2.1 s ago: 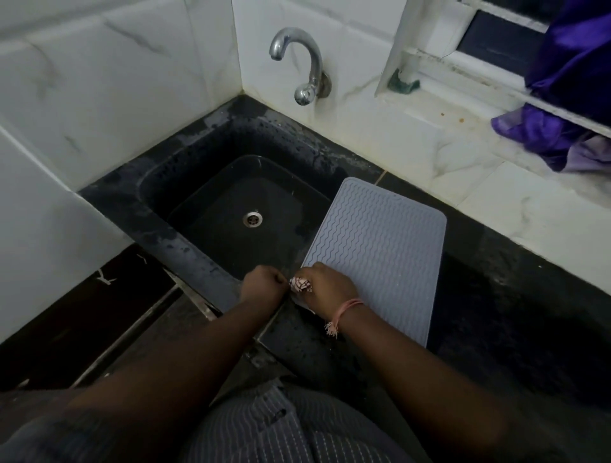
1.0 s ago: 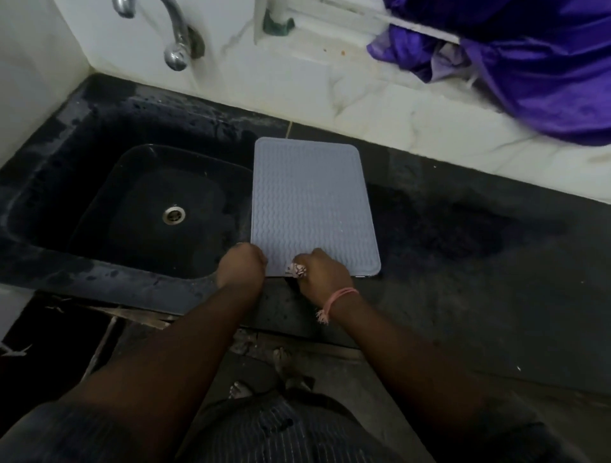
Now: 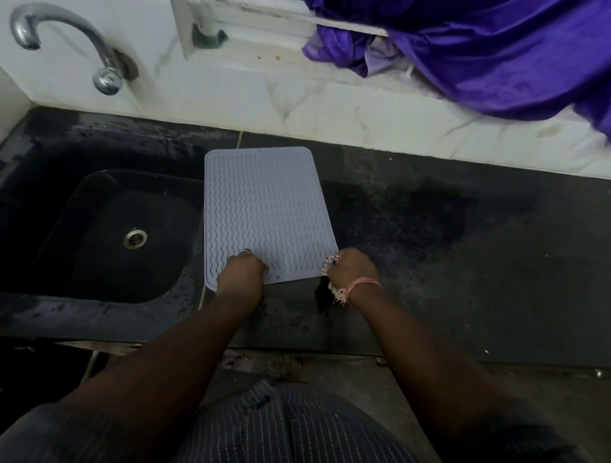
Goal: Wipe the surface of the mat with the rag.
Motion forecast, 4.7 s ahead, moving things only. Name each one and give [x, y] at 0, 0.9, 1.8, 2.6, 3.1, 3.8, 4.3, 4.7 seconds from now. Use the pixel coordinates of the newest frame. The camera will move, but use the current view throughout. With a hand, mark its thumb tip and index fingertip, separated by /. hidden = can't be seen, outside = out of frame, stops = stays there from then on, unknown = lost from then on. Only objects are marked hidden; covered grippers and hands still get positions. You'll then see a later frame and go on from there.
checkered rag: [332, 266] [344, 237] [279, 229] [259, 196] [255, 194] [249, 195] [261, 247] [245, 186]
left hand: [252, 282]/[261, 272] [271, 257]/[275, 256] [275, 242]/[242, 210] [280, 267]/[236, 210] [278, 260]/[215, 218] stops
right hand: [334, 269]/[336, 273] [336, 232]/[340, 236] [286, 238]/[275, 224] [269, 202]/[256, 186] [262, 200]/[251, 190] [257, 200]/[245, 190] [261, 252]/[251, 247] [254, 191]/[242, 181]

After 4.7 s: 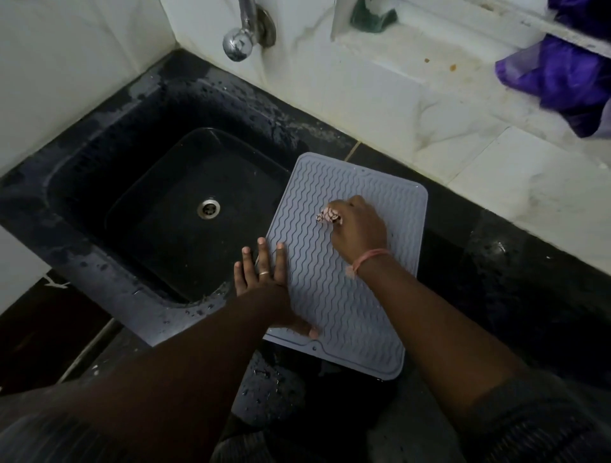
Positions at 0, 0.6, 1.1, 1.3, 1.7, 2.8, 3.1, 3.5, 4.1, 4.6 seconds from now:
checkered rag: [329, 216] [337, 211] [352, 188] [334, 193] [313, 246] [331, 225] [327, 235] [322, 212] [310, 256] [291, 301]
left hand: [319, 338]/[278, 242] [317, 337]/[279, 243] [301, 248]/[301, 216] [306, 227]/[307, 202] [312, 234]/[304, 203] [304, 231]/[297, 197] [297, 237]/[293, 208] [285, 243]/[284, 217] [295, 245]/[286, 215] [291, 244]/[286, 214]
right hand: [338, 227]/[330, 208] [342, 226]/[338, 205] [344, 184]/[355, 173] [337, 198]/[343, 183] [317, 248]/[312, 241] [332, 247]/[327, 224] [312, 245]/[327, 213] [321, 218]/[323, 196] [317, 256]/[307, 249] [298, 307]/[289, 298]

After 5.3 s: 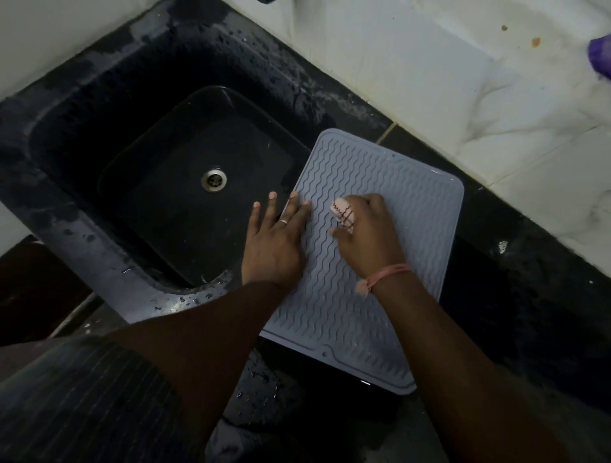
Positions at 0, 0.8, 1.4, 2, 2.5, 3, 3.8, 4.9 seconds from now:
checkered rag: [343, 213] [330, 232] [316, 274] [307, 308] [344, 297] [332, 286] [328, 270] [341, 249]
left hand: [303, 232]/[303, 198] [306, 235]/[305, 200] [315, 239]/[306, 200] [311, 240]/[312, 201] [312, 243]/[310, 205] [319, 263]/[312, 234] [314, 262]/[315, 227] [309, 267]/[315, 230]
right hand: [333, 228]/[345, 201] [331, 236]/[327, 229] [321, 280]/[312, 265] [313, 317]/[301, 298] [341, 275]/[339, 271] [334, 303]/[323, 276] [345, 276]/[322, 263] [357, 253]/[338, 239]

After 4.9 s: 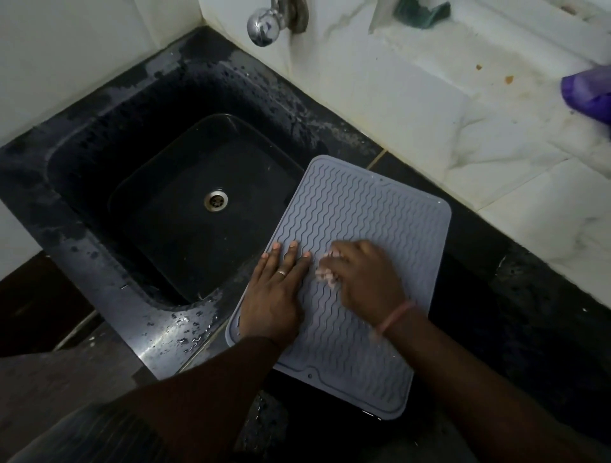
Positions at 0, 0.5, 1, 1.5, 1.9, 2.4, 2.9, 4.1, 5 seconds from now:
checkered rag: [328, 270] [345, 219] [332, 285] [348, 223] [312, 351] [368, 312] [343, 371] [362, 318] [353, 351]
left hand: [296, 288]/[304, 252] [299, 285]/[309, 245] [301, 290]/[309, 249] [298, 288]/[310, 248] [304, 289]/[311, 251] [354, 345]/[317, 271] [334, 382]/[323, 277] [339, 303]/[325, 259] [340, 304]/[324, 259]
right hand: [344, 275]/[325, 261] [356, 229]/[347, 209] [342, 290]/[329, 274] [358, 235]/[353, 210] [315, 363]/[307, 337] [379, 334]/[372, 304] [356, 379]/[337, 358] [374, 324]/[361, 305] [361, 351]/[343, 335]

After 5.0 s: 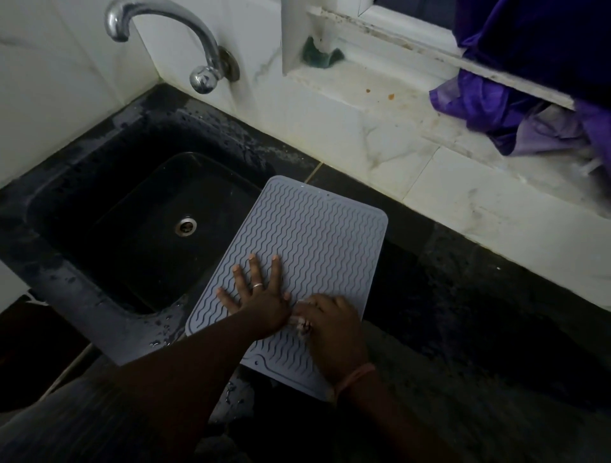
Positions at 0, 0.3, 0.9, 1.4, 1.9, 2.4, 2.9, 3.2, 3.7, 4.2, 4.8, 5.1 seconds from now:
checkered rag: [302, 325] [326, 246] [341, 284] [320, 299] [259, 314] [259, 337] [283, 366] [295, 366] [318, 352] [374, 293] [331, 280] [312, 329]
left hand: [293, 292]/[275, 255] [292, 292]/[276, 254] [295, 244]/[305, 259] [290, 288]/[298, 283] [244, 261]/[257, 262] [263, 321]/[285, 312] [275, 355]/[290, 337] [274, 362]/[293, 339] [317, 339]/[326, 334] [311, 330]/[337, 269] [303, 340]/[334, 272] [306, 336]/[337, 266]
right hand: [306, 321]/[294, 314] [331, 247]/[326, 238] [362, 271]/[332, 263] [343, 316]/[338, 288] [293, 330]/[282, 320] [256, 370]/[276, 386] [294, 378]/[327, 348] [304, 379]/[316, 342] [316, 337]/[326, 321] [372, 286]/[363, 287] [340, 285]/[349, 273] [308, 333]/[322, 333]

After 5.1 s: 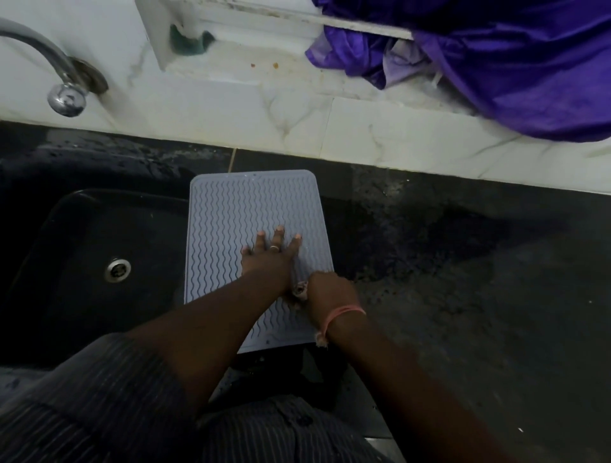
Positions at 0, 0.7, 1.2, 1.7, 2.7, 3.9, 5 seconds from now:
checkered rag: [301, 290] [308, 247] [330, 293] [299, 255] [299, 270] [297, 288] [296, 288]
left hand: [297, 300]/[295, 231] [297, 305]/[295, 233] [299, 303]/[288, 236] [288, 334]/[279, 258] [288, 336]/[278, 258] [289, 336]/[258, 266] [317, 333]/[265, 262]
right hand: [299, 295]/[310, 289] [315, 258]/[319, 248] [332, 287]/[336, 295] [309, 263]/[306, 252] [306, 281]/[309, 276] [310, 295]/[288, 268] [303, 307]/[287, 282]

